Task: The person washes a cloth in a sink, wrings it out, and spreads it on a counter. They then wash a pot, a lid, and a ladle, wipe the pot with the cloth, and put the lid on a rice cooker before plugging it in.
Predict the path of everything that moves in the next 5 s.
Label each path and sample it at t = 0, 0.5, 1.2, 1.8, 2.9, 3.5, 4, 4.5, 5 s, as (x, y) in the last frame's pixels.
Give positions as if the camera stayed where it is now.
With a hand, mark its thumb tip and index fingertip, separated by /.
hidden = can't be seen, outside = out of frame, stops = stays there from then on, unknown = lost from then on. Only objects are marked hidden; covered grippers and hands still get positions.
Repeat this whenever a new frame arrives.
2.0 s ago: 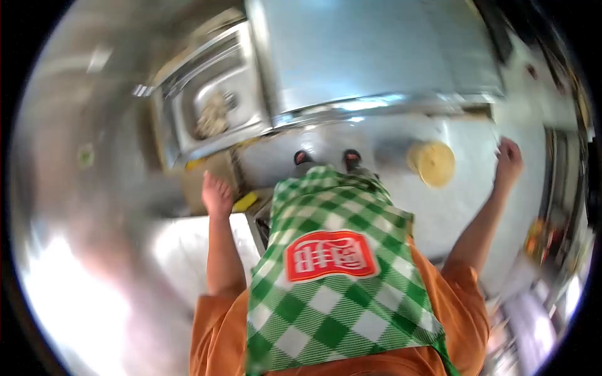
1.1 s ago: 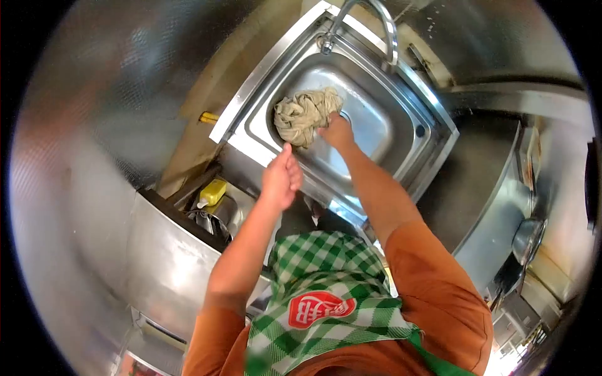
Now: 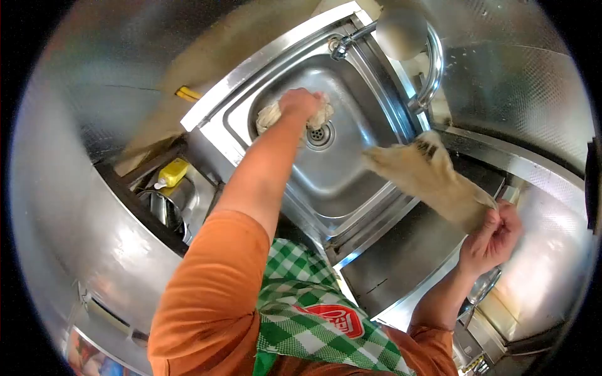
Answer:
beige cloth: (414, 171) (309, 151) (284, 163) (263, 158) (300, 143) (293, 151) (289, 146) (292, 146) (301, 151)
chrome faucet handle: (338, 48) (338, 48) (338, 48) (338, 48) (331, 58) stops
left hand: (318, 96)/(306, 101) (366, 173)/(360, 177) (344, 153)/(345, 139) (314, 139)/(324, 142) (359, 124)/(363, 124) (318, 132)/(340, 138) (313, 137)/(326, 139) (316, 139)/(329, 142) (314, 135)/(333, 144)
right hand: (493, 212)/(497, 210) (364, 149)/(344, 157) (351, 147)/(345, 144) (323, 150)/(321, 151) (328, 66)/(329, 65) (330, 166)/(334, 159) (325, 150)/(333, 155) (328, 154)/(332, 162) (319, 176)/(328, 172)

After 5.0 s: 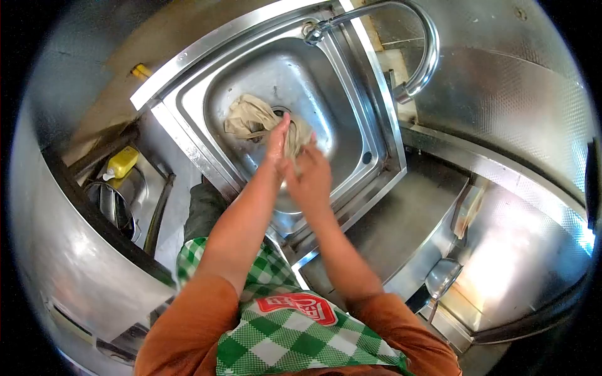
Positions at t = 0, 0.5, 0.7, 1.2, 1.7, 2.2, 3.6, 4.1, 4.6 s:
beige cloth: (273, 125) (268, 126) (272, 130) (306, 134) (299, 147) (293, 139) (283, 156) (298, 149) (328, 139)
left hand: (284, 114)/(304, 126) (275, 122)/(293, 125) (280, 119)/(296, 122) (330, 170)/(318, 158) (297, 163)/(290, 150) (285, 143)/(300, 142) (279, 118)/(292, 127) (286, 124)/(298, 132) (326, 137)/(325, 133)
right hand: (287, 159)/(298, 155) (297, 144)/(305, 151) (287, 159)/(295, 161) (313, 114)/(304, 102) (309, 138)/(310, 132) (297, 158)/(303, 165) (278, 183)/(287, 172) (295, 147)/(307, 153) (331, 131)/(330, 130)

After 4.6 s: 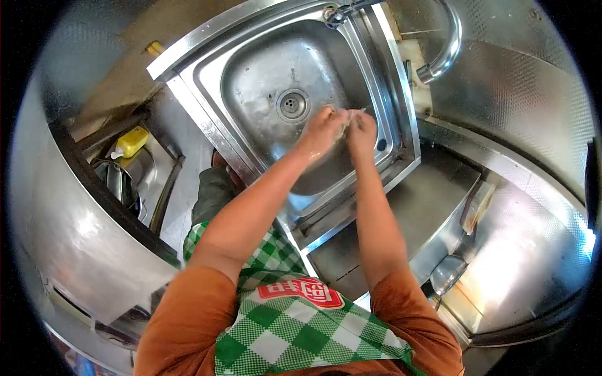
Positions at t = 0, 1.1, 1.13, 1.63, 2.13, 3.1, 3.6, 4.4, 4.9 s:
beige cloth: (346, 122) (374, 144) (376, 142) (394, 130) (398, 113) (487, 211) (379, 142) (321, 115) (289, 101)
left hand: (346, 119)/(344, 115) (341, 139)/(345, 128) (338, 135)/(339, 124) (406, 101)/(394, 84) (394, 44)/(395, 41) (326, 120)/(310, 111) (325, 120)/(327, 120) (306, 121)/(324, 126) (253, 104)/(249, 98)
right hand: (349, 115)/(347, 115) (409, 155)/(416, 150) (413, 154)/(420, 149) (399, 140)/(424, 126) (447, 143)/(455, 139) (547, 279)/(570, 251) (446, 162)/(449, 148) (304, 136)/(320, 143) (291, 88)/(318, 83)

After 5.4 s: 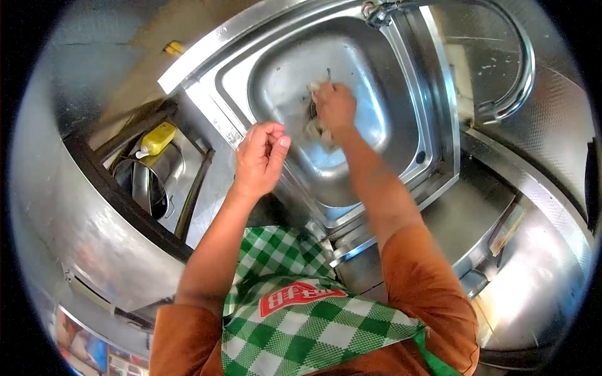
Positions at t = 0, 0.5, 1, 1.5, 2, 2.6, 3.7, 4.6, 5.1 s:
beige cloth: (320, 115) (324, 108) (325, 112) (314, 108) (354, 129) (335, 118) (336, 141) (384, 135) (410, 164)
left hand: (284, 139)/(279, 130) (287, 144)/(281, 129) (289, 148)/(280, 130) (288, 144)/(280, 128) (328, 90)/(370, 99) (325, 102)/(337, 104) (318, 91)/(350, 102) (385, 146)/(379, 123) (419, 189)/(421, 168)
right hand: (320, 101)/(324, 99) (312, 81)/(314, 78) (316, 85)/(322, 81) (304, 85)/(311, 81) (335, 162)/(348, 153) (340, 130)/(343, 134) (331, 161)/(343, 134) (402, 125)/(382, 118) (414, 137)/(385, 120)

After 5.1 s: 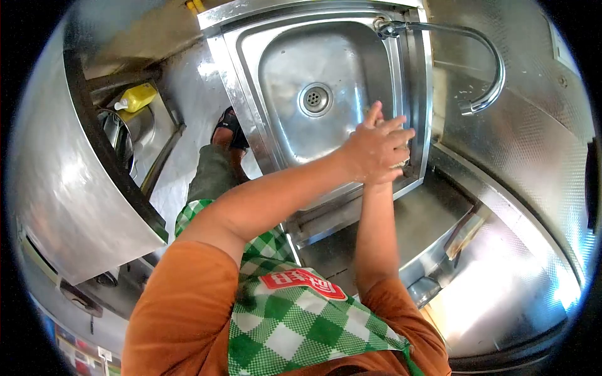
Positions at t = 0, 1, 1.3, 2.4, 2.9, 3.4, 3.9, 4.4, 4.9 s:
beige cloth: (393, 150) (374, 134) (370, 130) (350, 87) (343, 90) (341, 93) (329, 96) (351, 99) (380, 102)
left hand: (400, 172)/(404, 152) (394, 143)/(391, 138) (395, 139)/(391, 133) (356, 83)/(366, 86) (336, 85)/(343, 90) (351, 84)/(360, 99) (332, 87)/(341, 93) (375, 141)/(369, 132) (380, 123)/(367, 109)
right hand: (399, 129)/(375, 112) (365, 114)/(359, 103) (356, 110)/(355, 102) (364, 78)/(380, 73) (343, 116)/(364, 107) (337, 125)/(349, 118) (332, 118)/(335, 120) (376, 94)/(372, 93) (396, 99)/(407, 84)

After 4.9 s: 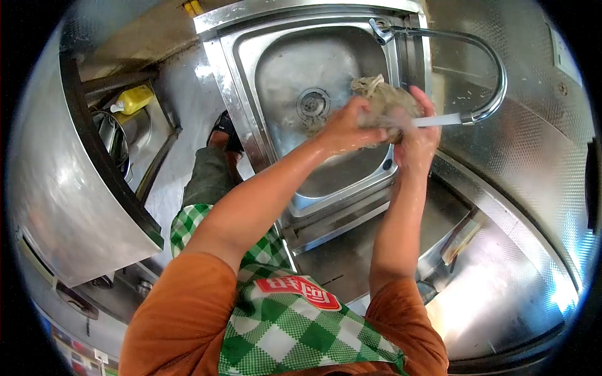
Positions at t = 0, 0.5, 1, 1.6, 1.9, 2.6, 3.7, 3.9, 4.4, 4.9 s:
beige cloth: (381, 108) (362, 121) (347, 90) (332, 94) (324, 98) (314, 92) (321, 107) (328, 119) (339, 107) (333, 116)
left hand: (381, 129)/(367, 114) (374, 85)/(369, 90) (375, 31)/(372, 22) (383, 147)/(393, 126) (339, 88)/(358, 108) (337, 93)/(344, 102) (327, 98)/(339, 107) (331, 99)/(340, 109) (343, 105)/(354, 115) (319, 92)/(338, 103)
right hand: (398, 106)/(409, 89) (379, 127)/(390, 100) (407, 145)/(407, 124) (396, 104)/(384, 100) (348, 134)/(357, 114) (337, 110)/(339, 123) (338, 123)/(343, 132) (335, 128)/(340, 135) (344, 128)/(361, 111) (330, 135)/(341, 128)

